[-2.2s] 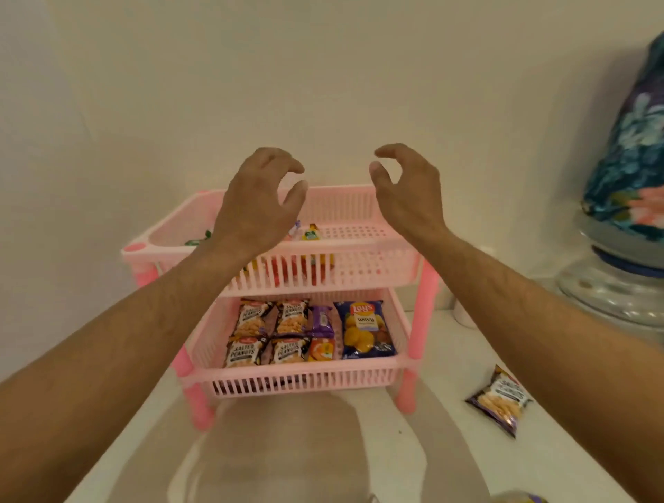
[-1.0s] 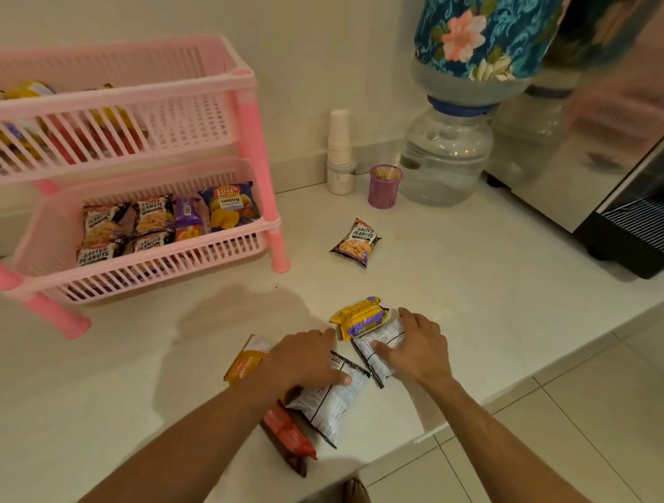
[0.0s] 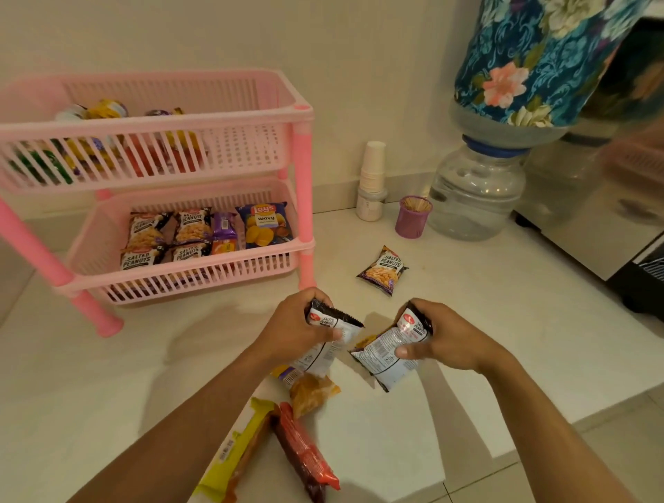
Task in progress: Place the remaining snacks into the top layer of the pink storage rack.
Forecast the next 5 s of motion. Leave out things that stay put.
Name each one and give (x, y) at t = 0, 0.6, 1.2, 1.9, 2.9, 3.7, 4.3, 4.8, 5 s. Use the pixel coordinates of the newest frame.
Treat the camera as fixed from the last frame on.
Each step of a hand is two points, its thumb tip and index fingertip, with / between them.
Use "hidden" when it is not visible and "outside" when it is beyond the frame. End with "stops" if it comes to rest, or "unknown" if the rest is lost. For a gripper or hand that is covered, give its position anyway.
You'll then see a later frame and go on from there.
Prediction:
salted peanuts packet: (324, 339) (224, 177) (158, 10) (208, 99) (211, 129) (214, 122) (205, 118) (197, 114) (197, 114)
salted peanuts packet: (392, 347) (321, 155) (239, 21) (237, 87) (240, 116) (241, 111) (254, 111) stops
orange snack packet: (308, 389) (308, 389) (308, 389) (308, 389) (308, 389) (308, 389) (308, 389) (308, 389) (314, 377)
left hand: (340, 335)/(328, 316) (238, 162)/(206, 128) outside (209, 90)/(194, 71) (189, 130)/(204, 110) (201, 114)/(203, 106) (253, 79)/(251, 72) (331, 312)/(320, 282) (323, 354)/(298, 319)
right hand: (396, 354)/(403, 329) (325, 174)/(334, 125) (250, 37)/(258, 4) (247, 88)/(238, 71) (257, 133)/(243, 125) (246, 102)/(232, 89) (355, 128)/(357, 117) (364, 307)/(368, 287) (366, 359)/(364, 325)

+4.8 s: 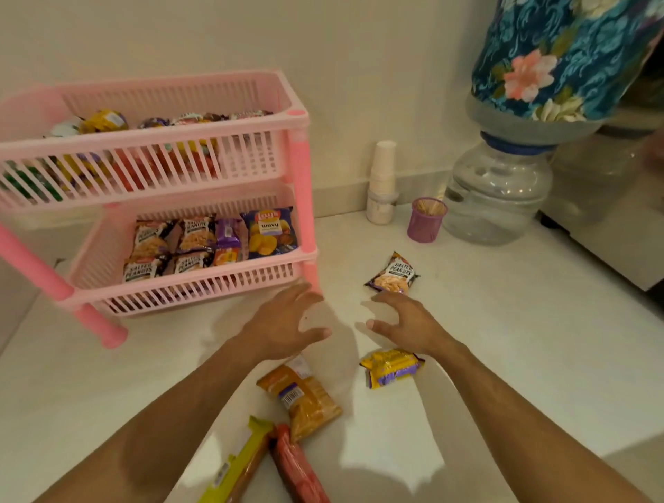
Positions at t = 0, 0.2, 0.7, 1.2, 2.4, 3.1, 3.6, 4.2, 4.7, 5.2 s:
orange snack packet: (300, 396) (306, 404) (306, 409) (293, 335) (230, 101) (235, 129) (238, 146) (226, 148) stops
yellow and purple snack packet: (391, 366) (378, 363) (371, 360) (345, 285) (257, 28) (248, 62) (232, 77) hidden hidden (263, 149)
left hand: (330, 328)/(321, 294) (324, 370)/(299, 330) (313, 385)/(299, 365) (289, 318)/(280, 307) (234, 102)/(233, 93) (237, 127)/(253, 129) (229, 143)/(242, 128) (225, 142)/(232, 131) (205, 90)/(206, 95) (197, 88)/(188, 69)
right hand: (367, 322)/(373, 298) (370, 376)/(369, 338) (371, 380)/(366, 348) (334, 310)/(337, 282) (234, 20)/(259, 21) (232, 61)/(255, 63) (227, 94)/(249, 94) (243, 132)/(255, 120) (239, 92)/(251, 103) (291, 71)/(301, 53)

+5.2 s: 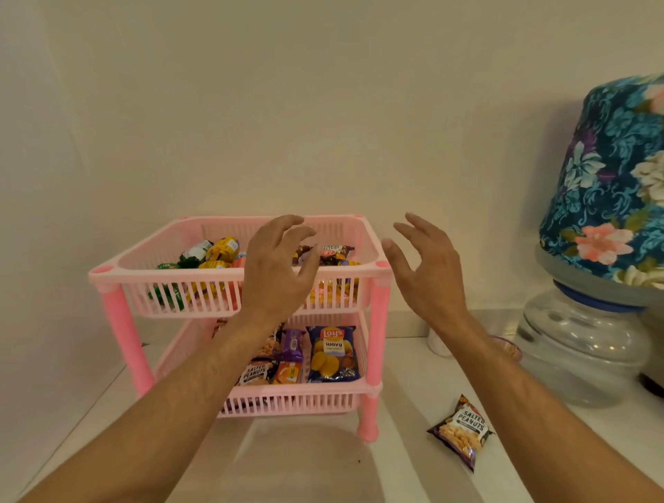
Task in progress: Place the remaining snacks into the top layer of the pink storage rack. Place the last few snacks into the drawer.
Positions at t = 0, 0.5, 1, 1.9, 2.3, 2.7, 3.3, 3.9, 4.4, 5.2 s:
salted peanuts packet: (463, 430) (463, 430) (463, 430) (463, 430) (463, 430) (463, 430) (463, 430) (471, 427) outside outside
left hand: (314, 247)/(310, 233) (323, 441)/(310, 414) outside outside outside outside outside (490, 462)/(463, 415) outside/(509, 491) outside
right hand: (389, 240)/(396, 225) (387, 416)/(397, 382) outside outside outside outside outside outside outside outside

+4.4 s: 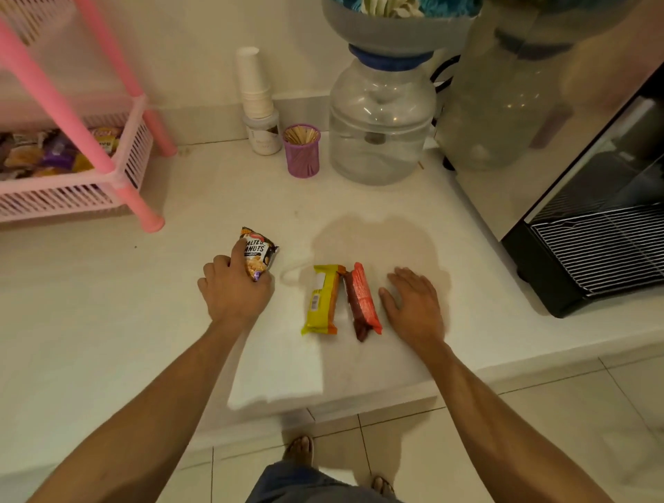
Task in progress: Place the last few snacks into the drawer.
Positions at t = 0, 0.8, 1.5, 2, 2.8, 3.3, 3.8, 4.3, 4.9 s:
salted peanuts packet: (255, 254) (265, 302) (265, 302) (265, 302) (265, 302) (265, 302) (268, 299) (273, 307) (358, 426)
red and brown biscuit pack: (362, 301) (362, 301) (362, 301) (362, 301) (362, 301) (362, 301) (362, 301) (360, 299) (455, 401)
white drawer: (405, 399) (405, 399) (408, 378) (425, 393) (450, 456) (451, 465) stops
left hand: (265, 276)/(242, 246) (313, 376)/(248, 340) (312, 390)/(260, 349) (313, 389)/(264, 350) (301, 406)/(274, 364) (306, 401)/(272, 368) (276, 310)/(245, 282) (288, 319)/(245, 284) (382, 456)/(343, 381)
right hand: (384, 290)/(392, 275) (424, 399)/(421, 399) (417, 390)/(411, 393) (438, 450)/(423, 451) outside outside (377, 325)/(393, 304) (348, 303)/(362, 288) (452, 416)/(434, 385)

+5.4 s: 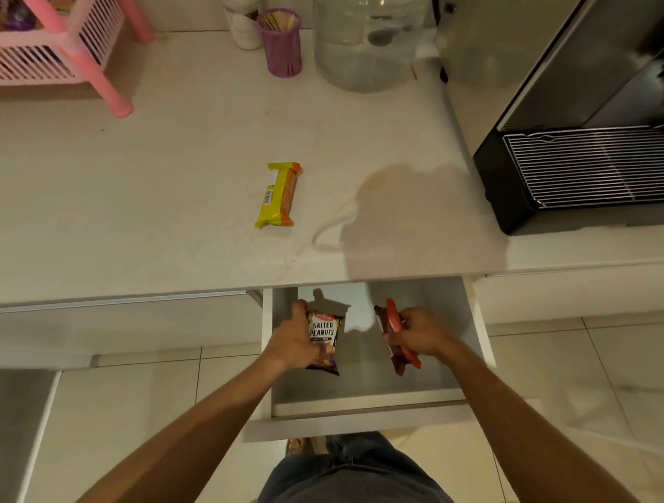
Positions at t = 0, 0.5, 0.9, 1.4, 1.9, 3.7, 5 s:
lime-yellow and orange biscuit pack: (279, 194) (279, 194) (279, 194) (279, 194) (284, 183) (366, 340) (384, 378)
left hand: (331, 348)/(312, 306) (337, 344)/(318, 318) (338, 361)/(310, 317) (351, 294)/(352, 292) (301, 209)/(278, 184) (367, 361)/(369, 323) (372, 409)/(373, 390)
right hand: (387, 340)/(392, 332) (393, 336)/(395, 335) (395, 345)/(401, 333) (382, 306)/(377, 290) (396, 212)/(398, 197) stops

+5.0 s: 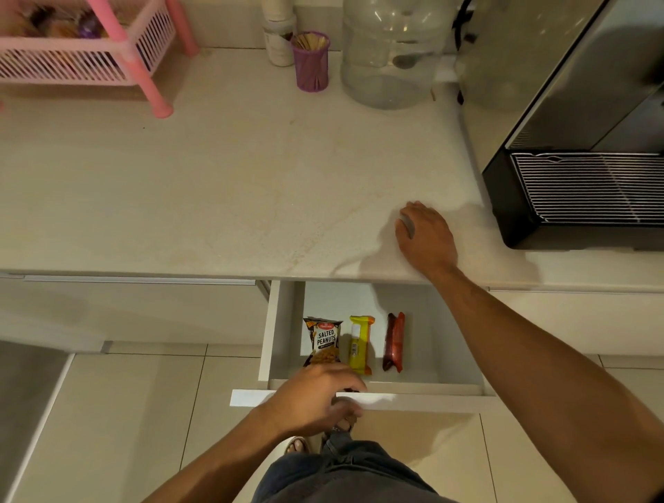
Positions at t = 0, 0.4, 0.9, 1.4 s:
white drawer: (373, 351) (372, 329) (368, 304) (372, 299)
left hand: (364, 404)/(367, 388) (364, 368)/(365, 323) (359, 314)/(354, 268) (344, 279)/(352, 266)

